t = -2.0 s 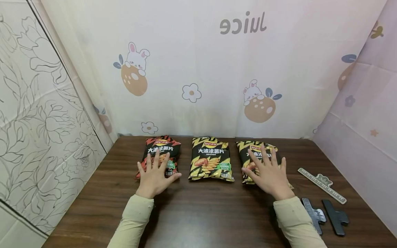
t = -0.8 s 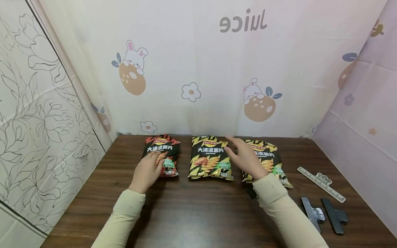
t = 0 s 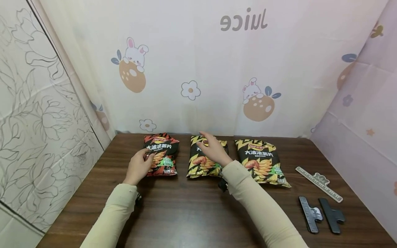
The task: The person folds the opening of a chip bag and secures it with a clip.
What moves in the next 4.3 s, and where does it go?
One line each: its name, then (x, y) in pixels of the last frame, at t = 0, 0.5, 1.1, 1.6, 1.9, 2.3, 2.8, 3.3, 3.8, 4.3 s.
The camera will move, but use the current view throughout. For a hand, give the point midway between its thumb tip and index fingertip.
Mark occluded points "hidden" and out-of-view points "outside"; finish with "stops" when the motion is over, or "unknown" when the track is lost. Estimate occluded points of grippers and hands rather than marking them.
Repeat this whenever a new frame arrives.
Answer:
left hand: (156, 152) (152, 151) stops
right hand: (203, 137) (190, 142) (181, 146) (178, 150) (176, 152) (176, 153) (177, 152) (179, 152) stops

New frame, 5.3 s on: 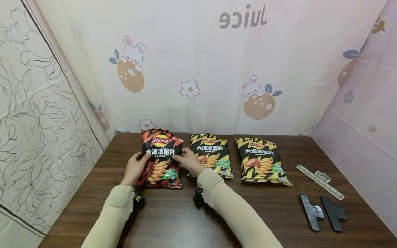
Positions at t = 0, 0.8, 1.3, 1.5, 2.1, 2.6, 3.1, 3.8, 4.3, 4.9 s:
red and black chip bag: (161, 158) (163, 162) (166, 165) (167, 166) (174, 169) (181, 172) (190, 173) (199, 176) (205, 177) (208, 177)
left hand: (152, 152) (154, 155) (157, 157) (158, 158) (165, 162) (171, 165) (180, 166) (189, 169) (194, 169) (198, 170)
right hand: (181, 153) (184, 157) (187, 161) (188, 162) (194, 164) (201, 166) (211, 168) (221, 168) (228, 170) (232, 171)

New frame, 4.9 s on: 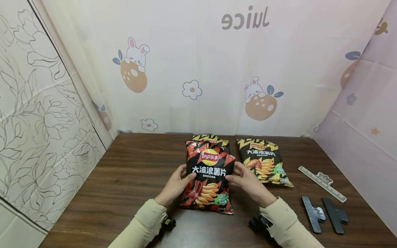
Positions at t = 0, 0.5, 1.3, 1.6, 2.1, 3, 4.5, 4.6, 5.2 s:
left hand: (199, 169) (199, 171) (199, 172) (199, 173) (199, 173) (191, 158) (221, 144) (222, 145) (222, 147)
right hand: (233, 171) (234, 170) (239, 160) stops

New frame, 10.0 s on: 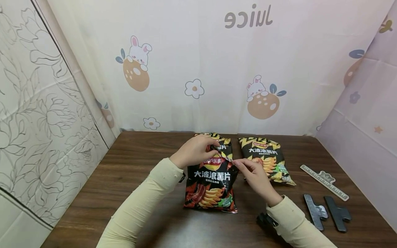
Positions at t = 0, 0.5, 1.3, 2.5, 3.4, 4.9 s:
right hand: (240, 163) (237, 165) (237, 166) (239, 168) (263, 163) (321, 184)

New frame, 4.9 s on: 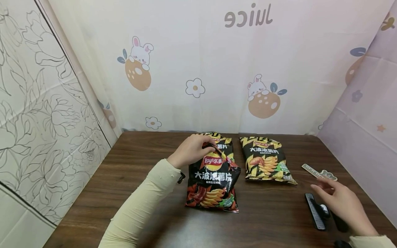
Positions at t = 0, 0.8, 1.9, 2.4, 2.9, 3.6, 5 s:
black bag clip: (317, 211) (317, 211) (317, 211) (317, 211) (316, 210) (315, 208) (304, 177)
right hand: (322, 183) (325, 198) (324, 212) (323, 214) (326, 211) (325, 201) (313, 168)

